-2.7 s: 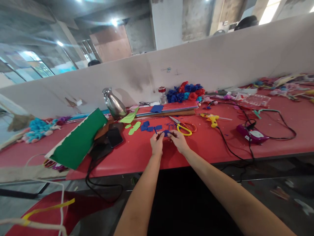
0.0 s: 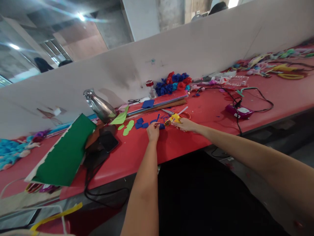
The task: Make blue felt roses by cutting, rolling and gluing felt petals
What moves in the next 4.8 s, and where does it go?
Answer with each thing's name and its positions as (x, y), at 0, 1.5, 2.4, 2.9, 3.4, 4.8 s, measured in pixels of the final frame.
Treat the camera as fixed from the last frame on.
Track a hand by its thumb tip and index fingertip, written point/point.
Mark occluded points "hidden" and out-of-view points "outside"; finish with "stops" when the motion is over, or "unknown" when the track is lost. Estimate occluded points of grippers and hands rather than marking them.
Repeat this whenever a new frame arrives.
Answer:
blue felt petal piece: (162, 127) (162, 127) (162, 127) (163, 118) (163, 109) (161, 119)
yellow hot glue gun: (174, 119) (175, 117) (191, 110) (200, 107) stops

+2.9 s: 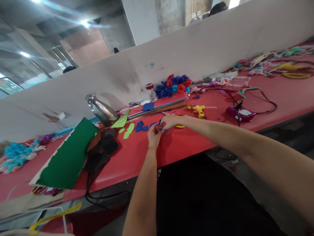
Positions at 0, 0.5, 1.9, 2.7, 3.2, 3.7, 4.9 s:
thin stem with rolled blue felt bud: (159, 124) (153, 121) (157, 123) stops
blue felt petal piece: (162, 120) (162, 112) (159, 122) stops
left hand: (164, 129)/(158, 124) (153, 125)/(154, 127) (157, 126)/(157, 129) stops

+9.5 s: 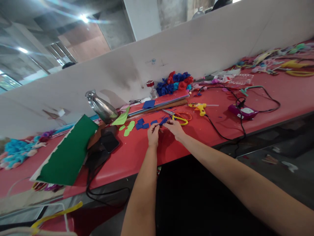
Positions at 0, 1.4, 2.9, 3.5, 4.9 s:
yellow hot glue gun: (201, 108) (201, 108) (201, 108) (200, 107) (181, 121)
left hand: (160, 125)/(160, 126) (163, 122)/(162, 125) (166, 125)/(163, 125) stops
right hand: (164, 124)/(165, 126) (170, 124)/(170, 123) (166, 125)/(165, 125) (200, 111)/(200, 111) (178, 129)/(179, 127)

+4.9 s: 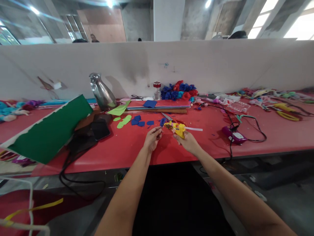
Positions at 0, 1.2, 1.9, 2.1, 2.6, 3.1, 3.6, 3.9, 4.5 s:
yellow hot glue gun: (179, 128) (180, 129) (198, 120) (204, 123) (203, 126) stops
right hand: (173, 135)/(174, 134) (173, 134)/(176, 136) (193, 120)/(193, 127) (198, 121)/(198, 121) (167, 130)/(165, 130) (168, 130)/(166, 131) (165, 136)/(164, 137) stops

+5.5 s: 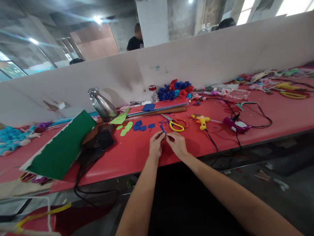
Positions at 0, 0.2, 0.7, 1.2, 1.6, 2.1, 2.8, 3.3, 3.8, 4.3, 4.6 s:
thin stem with rolled blue felt bud: (163, 130) (163, 130) (162, 131) (162, 131) (162, 131) (162, 131) (163, 131) (159, 128) stops
blue felt petal piece: (162, 129) (162, 129) (161, 129) (161, 130) (161, 130) (161, 130) (163, 129) (159, 126) stops
yellow hot glue gun: (202, 121) (202, 121) (202, 121) (202, 121) (202, 121) (202, 121) (202, 121) (202, 121) (201, 120) (189, 116) (179, 125)
right hand: (167, 137)/(164, 137) (167, 137)/(164, 137) (167, 137)/(164, 137) (167, 137)/(164, 137) (166, 137)/(163, 137) (167, 137)/(164, 138) (167, 137)/(164, 137) (172, 134)/(169, 132) (199, 124)/(203, 121) (183, 124)/(185, 120) (178, 126)/(177, 132)

